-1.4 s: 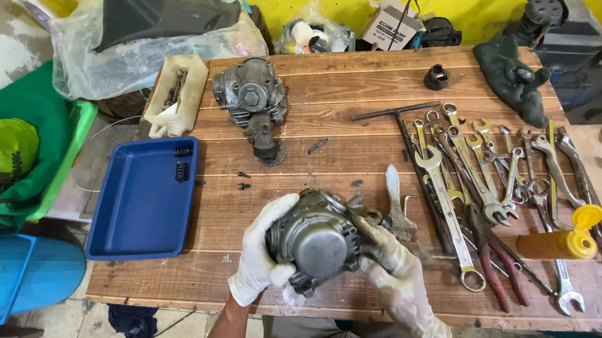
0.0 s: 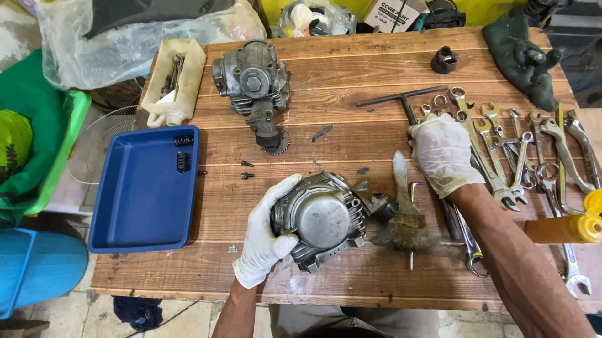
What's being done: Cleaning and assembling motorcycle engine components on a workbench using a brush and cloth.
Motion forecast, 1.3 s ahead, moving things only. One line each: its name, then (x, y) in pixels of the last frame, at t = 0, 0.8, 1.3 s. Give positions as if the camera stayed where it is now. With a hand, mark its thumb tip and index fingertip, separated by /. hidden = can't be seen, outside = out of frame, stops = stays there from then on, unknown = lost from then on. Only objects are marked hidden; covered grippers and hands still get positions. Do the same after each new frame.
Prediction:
small metal wrench: hidden (384, 188) (355, 198)
right hand: (423, 130)/(423, 139) (384, 189)/(376, 180) (359, 207)/(355, 199)

